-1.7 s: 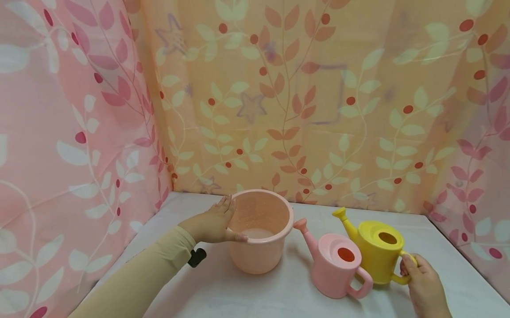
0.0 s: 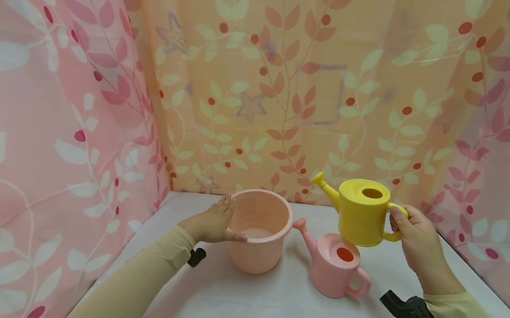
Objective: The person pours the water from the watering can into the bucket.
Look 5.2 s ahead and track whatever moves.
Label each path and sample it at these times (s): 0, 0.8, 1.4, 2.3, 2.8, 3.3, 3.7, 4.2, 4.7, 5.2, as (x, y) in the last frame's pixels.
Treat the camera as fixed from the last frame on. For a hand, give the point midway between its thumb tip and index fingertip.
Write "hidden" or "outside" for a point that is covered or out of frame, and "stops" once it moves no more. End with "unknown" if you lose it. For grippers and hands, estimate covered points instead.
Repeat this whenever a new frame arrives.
yellow watering can: (363, 212) (337, 200) (325, 202) (320, 206) stops
right hand: (392, 215) (366, 196) (347, 192) (335, 194) (333, 194) (334, 195) (333, 194) stops

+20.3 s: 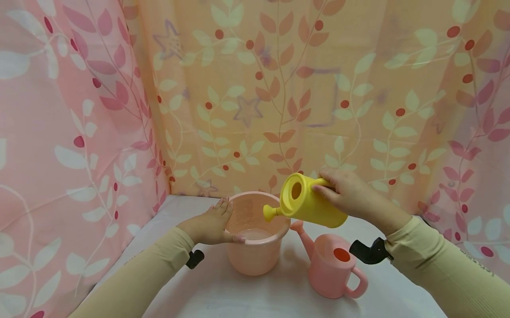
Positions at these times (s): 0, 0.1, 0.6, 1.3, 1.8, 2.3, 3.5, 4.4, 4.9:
yellow watering can: (313, 201) (313, 201) (312, 201) (311, 200) (309, 199) (306, 200) (302, 198) (299, 197) (299, 195)
right hand: (316, 192) (316, 192) (313, 194) (312, 195) (311, 197) (311, 199) (307, 200) (306, 203) (304, 202)

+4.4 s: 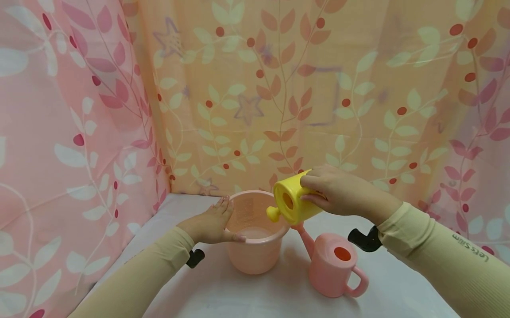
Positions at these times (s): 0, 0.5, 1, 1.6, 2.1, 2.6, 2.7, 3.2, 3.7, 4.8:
yellow watering can: (300, 197) (300, 194) (300, 194) (297, 192) (296, 192) (295, 192) (295, 192) (295, 191) (292, 192) (286, 189)
right hand: (307, 202) (305, 201) (303, 200) (299, 202) (298, 202) (297, 202) (297, 202) (294, 205) (292, 207) (288, 206)

